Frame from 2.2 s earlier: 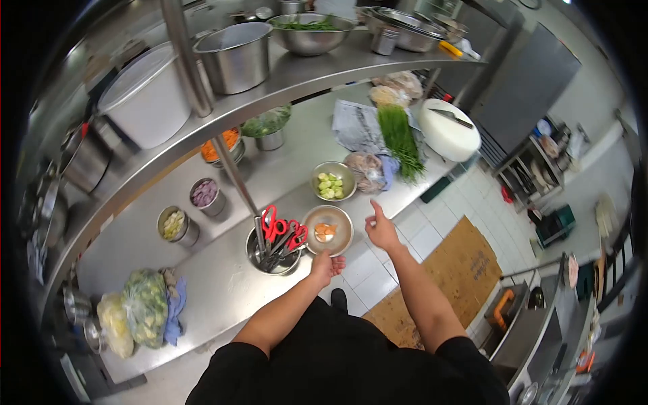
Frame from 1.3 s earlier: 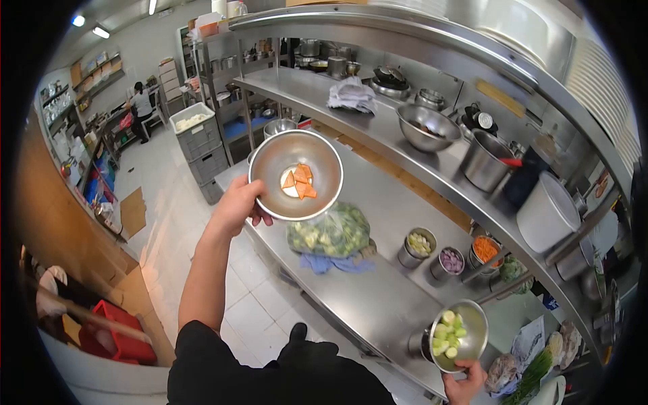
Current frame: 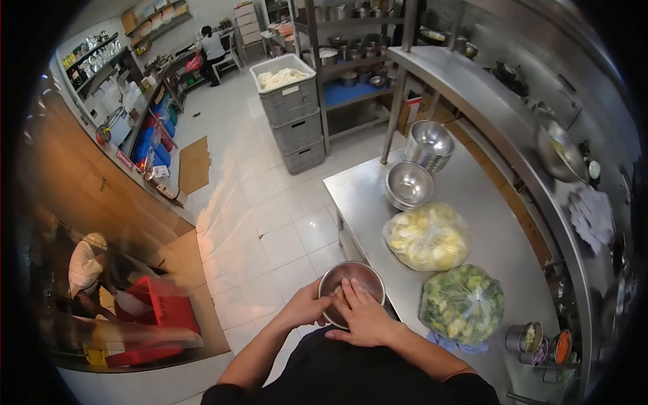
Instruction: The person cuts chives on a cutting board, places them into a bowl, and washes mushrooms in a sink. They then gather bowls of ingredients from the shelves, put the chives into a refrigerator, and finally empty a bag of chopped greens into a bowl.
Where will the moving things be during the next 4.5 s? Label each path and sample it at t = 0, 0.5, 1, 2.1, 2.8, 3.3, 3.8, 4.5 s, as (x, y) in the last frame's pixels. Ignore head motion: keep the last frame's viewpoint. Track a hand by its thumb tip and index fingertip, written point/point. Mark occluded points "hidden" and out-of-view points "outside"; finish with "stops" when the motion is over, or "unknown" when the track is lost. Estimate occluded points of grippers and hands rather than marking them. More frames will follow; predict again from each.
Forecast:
small steel bowl: (351, 291) (289, 205) (268, 158) (257, 119) (275, 119) (312, 159) (415, 179) (415, 179)
carrot slices: (341, 294) (303, 175) (286, 118) hidden hidden hidden hidden hidden
left hand: (327, 295)/(335, 283) (260, 200)/(266, 204) (244, 143)/(250, 145) (250, 103)/(249, 107) (261, 103)/(265, 105) (293, 120)/(295, 127) (368, 173)/(367, 184) (379, 384)/(373, 380)
right hand: (329, 326)/(336, 290) (263, 198)/(276, 197) (285, 110)/(282, 115) (341, 35)/(338, 36) (315, 112)/(320, 110) (293, 183)/(298, 186) (233, 319)/(236, 321) (273, 391)/(273, 388)

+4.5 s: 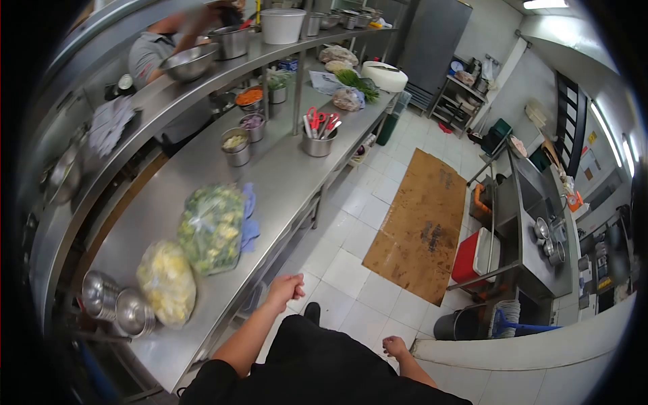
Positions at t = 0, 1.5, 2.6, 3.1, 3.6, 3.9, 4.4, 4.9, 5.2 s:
bunch of chives: (357, 83) (357, 83) (349, 78) (350, 87) (343, 86) (334, 85) (328, 85) (365, 79) (389, 101)
newspaper sheet: (329, 82) (329, 82) (341, 88) (333, 87) (330, 86) (325, 86) (322, 88) (358, 85) (387, 108)
left hand: (302, 275)/(302, 281) (381, 82)/(381, 84) (359, 74)/(352, 72) (355, 80)/(344, 80) (349, 78)/(340, 79) (335, 75)/(329, 78) (332, 78)/(324, 75) (369, 69)/(356, 66) (394, 89)/(386, 93)
right hand: (383, 338)/(382, 339) (415, 142)/(414, 145) (354, 74)/(349, 74) (356, 75)/(348, 73) (345, 75)/(339, 74) (341, 79)/(333, 76) (332, 78)/(323, 77) (368, 59)/(363, 54) (363, 80)/(356, 75)

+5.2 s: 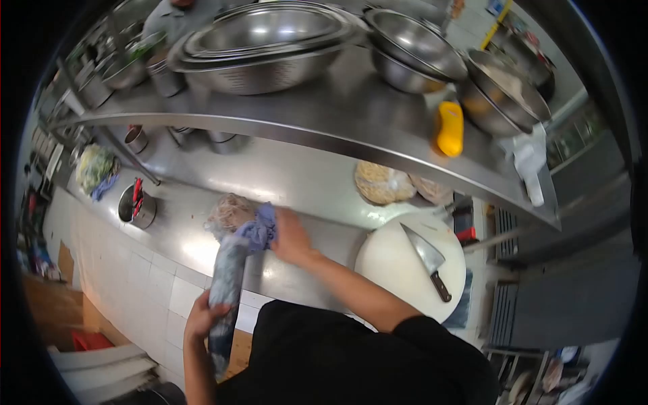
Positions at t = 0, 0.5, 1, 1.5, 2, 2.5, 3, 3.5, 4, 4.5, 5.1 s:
bunch of chives: (226, 299) (237, 343) (262, 365) (301, 378) (306, 381) (325, 368) (418, 363) (465, 365) (490, 340) (515, 305) (543, 275)
newspaper sheet: (226, 299) (237, 342) (263, 366) (302, 381) (307, 383) (327, 370) (421, 364) (468, 365) (495, 339) (520, 302) (548, 273)
blue cloth: (259, 229) (351, 215) (337, 253) (337, 253) (337, 253) (337, 253) (337, 253) (337, 253) hidden hidden hidden
left hand: (230, 305)/(227, 287) (236, 354)/(237, 338) (264, 355)/(268, 351) (307, 369)/(302, 358) (307, 368)/(307, 362) (325, 359)/(323, 353) (419, 360)/(411, 355) (471, 360)/(458, 359) (496, 334)/(479, 330) (517, 300)/(505, 299) (539, 277)/(533, 272)
right hand: (281, 230)/(285, 210) (329, 239)/(339, 225) (335, 335)/(341, 321) (403, 329)/(412, 313) (379, 333)/(398, 306) (393, 331)/(401, 311) (429, 370)/(428, 361) (483, 373)/(483, 367) (520, 325)/(520, 321) (507, 357)/(507, 360) (548, 266)/(542, 250)

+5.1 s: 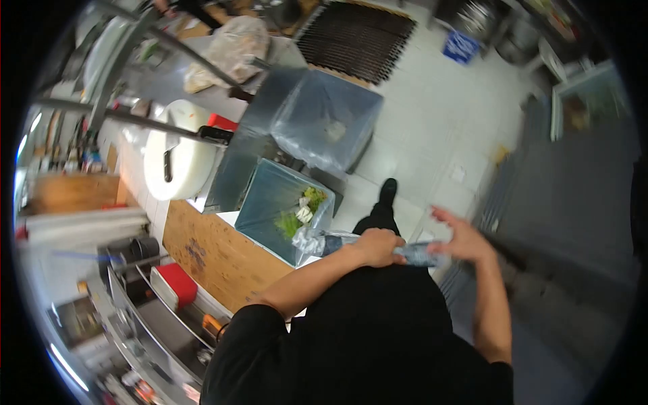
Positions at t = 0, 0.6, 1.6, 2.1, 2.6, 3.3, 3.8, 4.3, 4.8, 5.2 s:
bunch of chives: (367, 249) (463, 83) (568, 100) (573, 85) (581, 86) hidden hidden hidden hidden hidden
newspaper sheet: (371, 249) (467, 90) (568, 102) (572, 86) (579, 87) hidden hidden hidden hidden hidden
left hand: (403, 260)/(401, 244) (496, 115)/(499, 100) unknown
right hand: (433, 250)/(436, 206) (499, 121)/(501, 107) (566, 99)/(567, 111) (561, 64)/(561, 79) (570, 67)/(576, 85) unknown

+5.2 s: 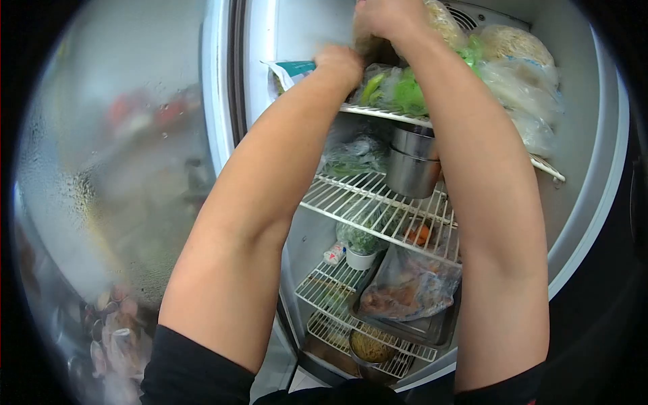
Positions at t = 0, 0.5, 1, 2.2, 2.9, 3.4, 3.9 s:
bunch of chives: (314, 79) (314, 86) (307, 91) stops
newspaper sheet: (302, 75) (314, 86) (316, 92) stops
brown paper-wrapped bundle: (373, 43) (347, 50) (320, 60) stops
bag of chopped carrots: (494, 200) (494, 200) (494, 200) (494, 200) (477, 183) (475, 189) (485, 194)
left hand: (348, 82)/(345, 62) (319, 93)/(302, 72) (328, 331)/(321, 315) outside (278, 394)/(282, 383) (285, 403)/(292, 391) (291, 398)/(293, 385)
right hand: outside/(376, 2) (294, 56)/(308, 49) (348, 371)/(350, 358) outside (480, 206)/(496, 173) (464, 224)/(488, 195) (352, 202)/(367, 191)

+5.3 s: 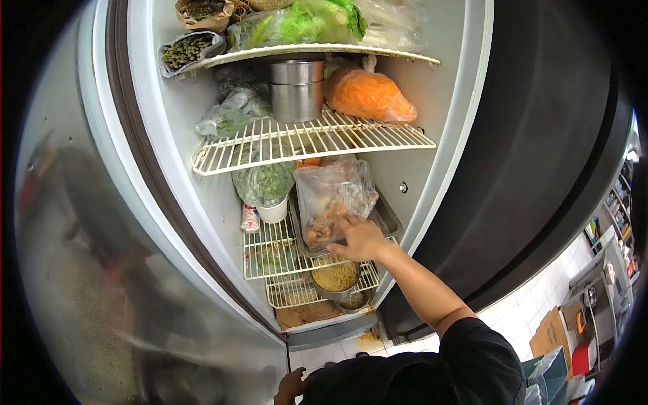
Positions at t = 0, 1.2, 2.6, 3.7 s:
left hand: (313, 376)/(303, 367) (467, 360)/(462, 360) (542, 296)/(538, 294) (585, 350)/(584, 350)
right hand: (332, 249)/(337, 222) (486, 397)/(484, 397) unknown

